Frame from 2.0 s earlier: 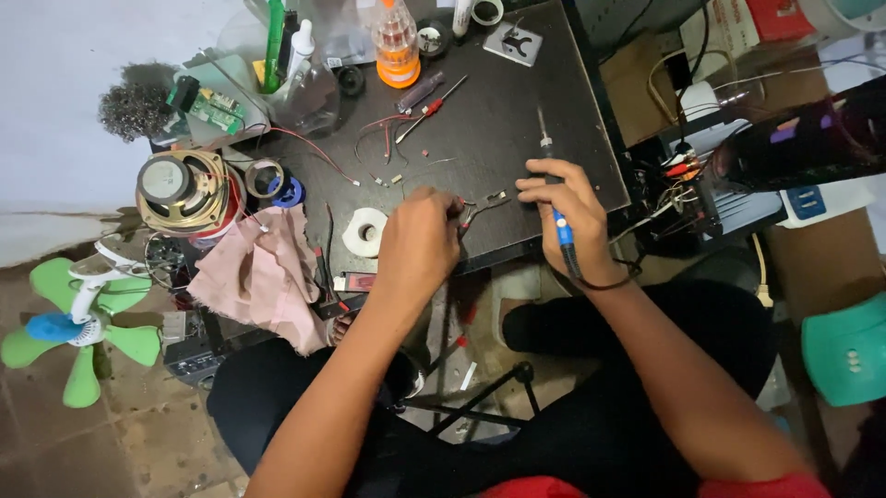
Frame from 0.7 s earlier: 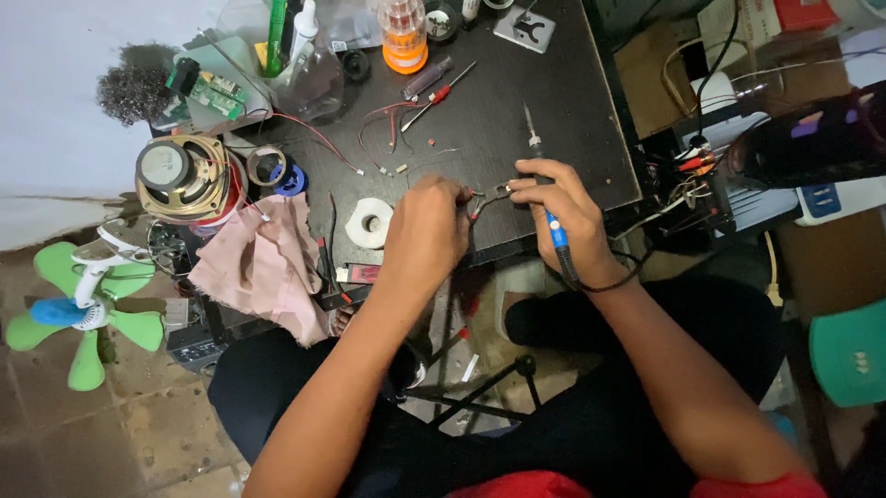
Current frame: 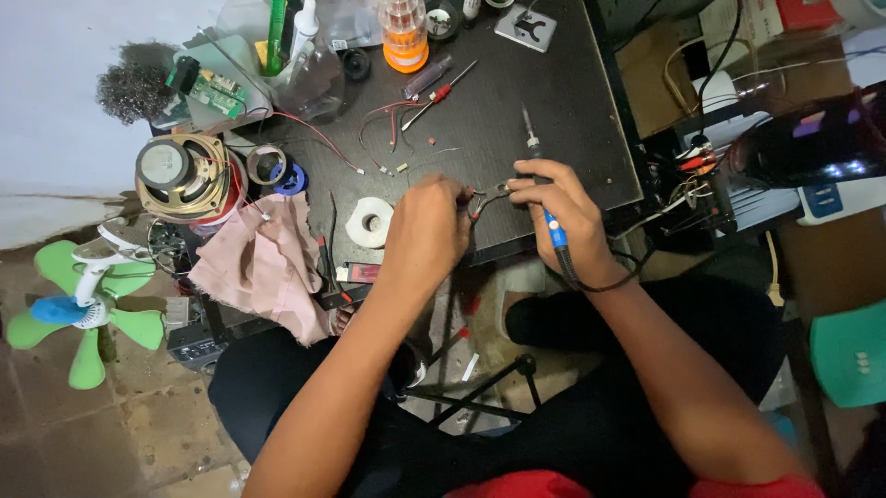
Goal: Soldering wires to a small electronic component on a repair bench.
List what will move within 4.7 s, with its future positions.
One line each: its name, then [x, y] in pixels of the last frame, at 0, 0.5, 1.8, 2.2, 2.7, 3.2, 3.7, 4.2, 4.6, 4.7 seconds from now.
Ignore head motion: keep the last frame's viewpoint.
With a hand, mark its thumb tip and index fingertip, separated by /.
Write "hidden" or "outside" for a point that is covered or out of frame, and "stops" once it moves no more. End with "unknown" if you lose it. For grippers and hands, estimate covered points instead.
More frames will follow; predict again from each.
blue-handled soldering iron: [544, 192] [544, 193] [703, 103] [654, 96] [623, 134] [621, 135] [619, 133] [613, 138] stops
thin solder wire: [442, 151] [442, 151] hidden hidden hidden [511, 174] [510, 174] [511, 176] hidden hidden
left hand: [459, 216]/[462, 201] [460, 216]/[463, 199] [489, 160]/[494, 149] [479, 154]/[488, 148] [490, 168]/[489, 169] [505, 172]/[501, 170] [502, 167]/[495, 166] stops
right hand: [530, 189]/[512, 197] [529, 188]/[510, 195] [695, 98]/[714, 62] [667, 80]/[654, 77] [646, 114]/[627, 112] [645, 113]/[624, 113] [644, 112]/[624, 113] [630, 113]/[617, 117] [621, 114]/[613, 118] [621, 115]/[613, 118]

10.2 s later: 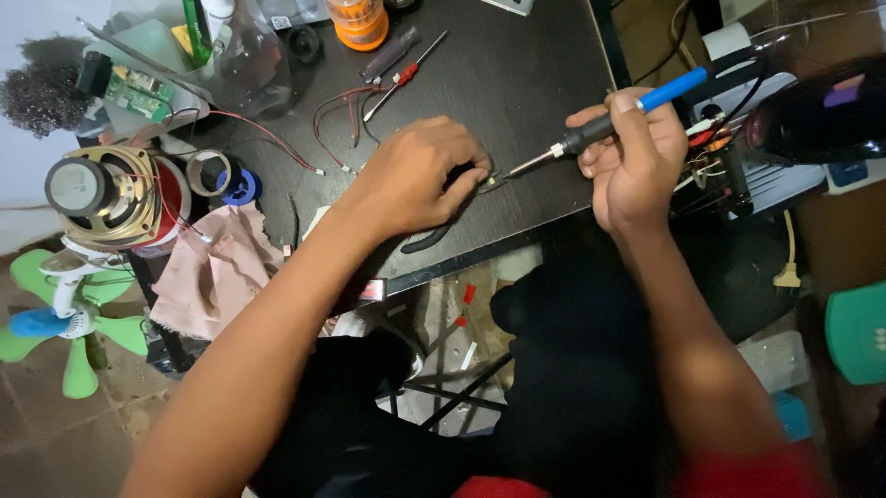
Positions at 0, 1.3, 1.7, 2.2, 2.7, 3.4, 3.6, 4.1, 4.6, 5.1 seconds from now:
left hand: [481, 170]/[477, 174] [480, 169]/[475, 176] [481, 168]/[476, 176] [482, 168]/[476, 174] [479, 169]/[474, 176] [483, 169]/[475, 177] [481, 167]/[474, 177] [480, 155]/[474, 161] [479, 121]/[483, 121] [477, 119]/[481, 119]

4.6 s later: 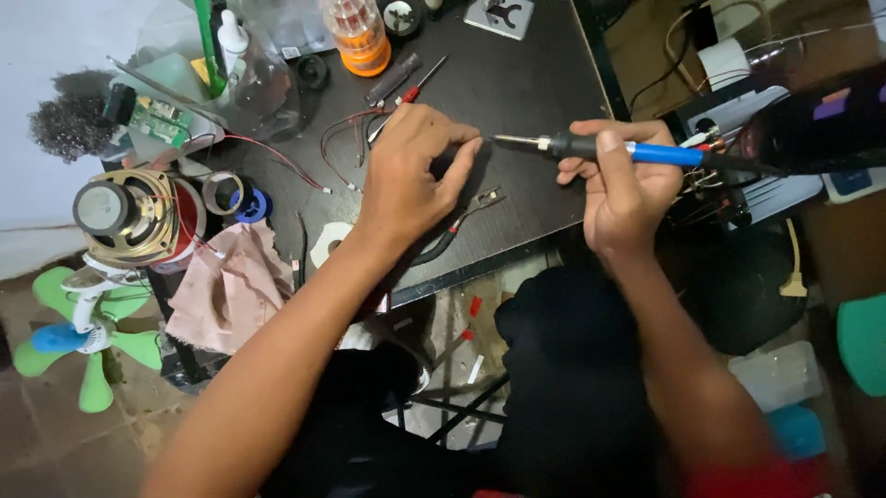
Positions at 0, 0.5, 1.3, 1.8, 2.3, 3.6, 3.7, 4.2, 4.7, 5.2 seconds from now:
blue-handled soldering iron: [598, 148] [601, 146] [601, 145] [601, 145] [601, 144] [612, 130] [616, 128] [628, 134] [607, 141] [598, 140]
left hand: [475, 140]/[479, 140] [474, 138]/[477, 138] [476, 140]/[479, 140] [474, 142]/[479, 139] [473, 142]/[478, 141] [480, 166]/[480, 167] [484, 177]/[482, 174] [482, 181]/[483, 186] stops
right hand: [608, 133]/[609, 131] [612, 131]/[611, 130] [615, 130]/[611, 128] [613, 129]/[612, 129] [614, 127]/[612, 126] [628, 121]/[629, 115] [635, 118]/[635, 113] [649, 114]/[636, 107] [616, 119]/[607, 111] [605, 119]/[599, 112]

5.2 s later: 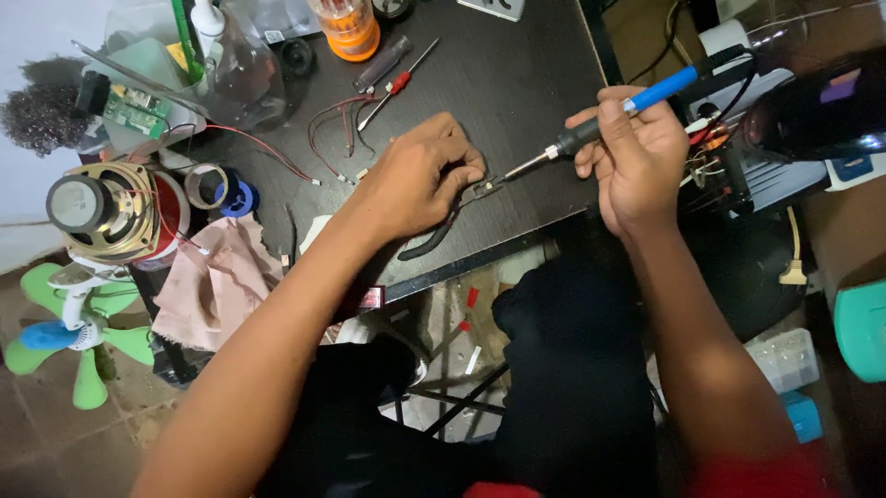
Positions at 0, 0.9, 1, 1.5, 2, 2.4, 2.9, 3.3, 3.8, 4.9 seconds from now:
blue-handled soldering iron: [598, 126] [594, 127] [594, 127] [593, 126] [591, 126] [592, 126] [591, 125] [597, 124] [600, 123] [612, 113]
left hand: [476, 170]/[472, 179] [474, 171]/[474, 178] [473, 170]/[474, 177] [473, 172]/[472, 179] [475, 170]/[470, 179] [474, 170]/[472, 178] [474, 169]/[470, 178] [475, 170]/[471, 178] [472, 169]/[470, 179] [462, 146]/[460, 149]
right hand: [606, 104]/[599, 97] [602, 104]/[597, 99] [601, 104]/[596, 99] [601, 104]/[596, 99] [600, 103]/[594, 99] [599, 102]/[594, 98] [598, 103]/[593, 98] [605, 98]/[600, 96] [610, 98]/[600, 95] [622, 93]/[617, 93]

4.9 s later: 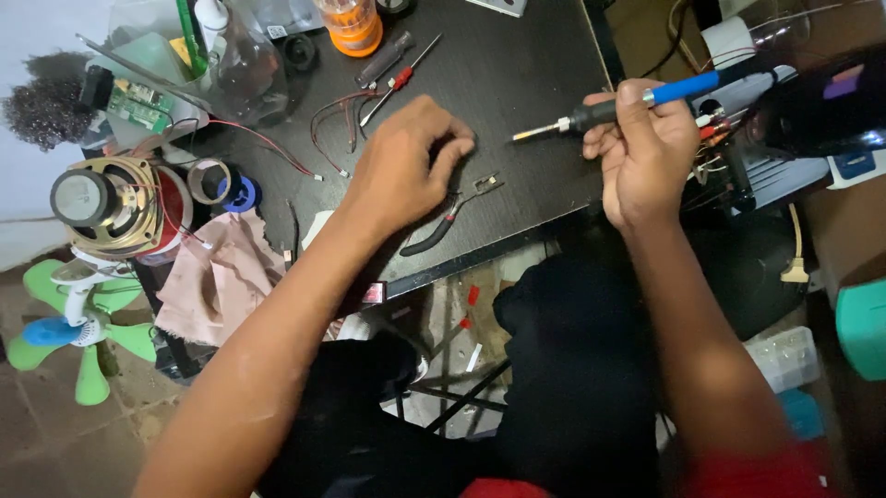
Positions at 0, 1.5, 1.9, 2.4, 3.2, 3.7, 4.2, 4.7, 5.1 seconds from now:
blue-handled soldering iron: [615, 109] [618, 105] [618, 105] [620, 104] [661, 54] [662, 80] [638, 112] [647, 121] [647, 206]
black-handled pliers: [454, 208] [480, 200] [463, 182] [488, 183] [422, 239] stops
small beige electronic component: [491, 180] [491, 180] [498, 173] [507, 165] [443, 174] [386, 211] [381, 243] [375, 222] [367, 206]
left hand: [464, 141]/[463, 145] [478, 210]/[491, 191] [486, 209]/[505, 179] [507, 179]/[497, 164] [441, 184]/[438, 161] [372, 239]/[368, 207] [362, 281]/[361, 246] [352, 260]/[370, 221] [345, 235]/[361, 207]
right hand: [624, 89]/[620, 89] [638, 89]/[635, 84] [639, 88]/[636, 84] [639, 86]/[635, 83] [705, 37]/[680, 34] [732, 76]/[691, 58] [704, 103]/[671, 90] [726, 114]/[697, 96] [724, 224]/[711, 168]

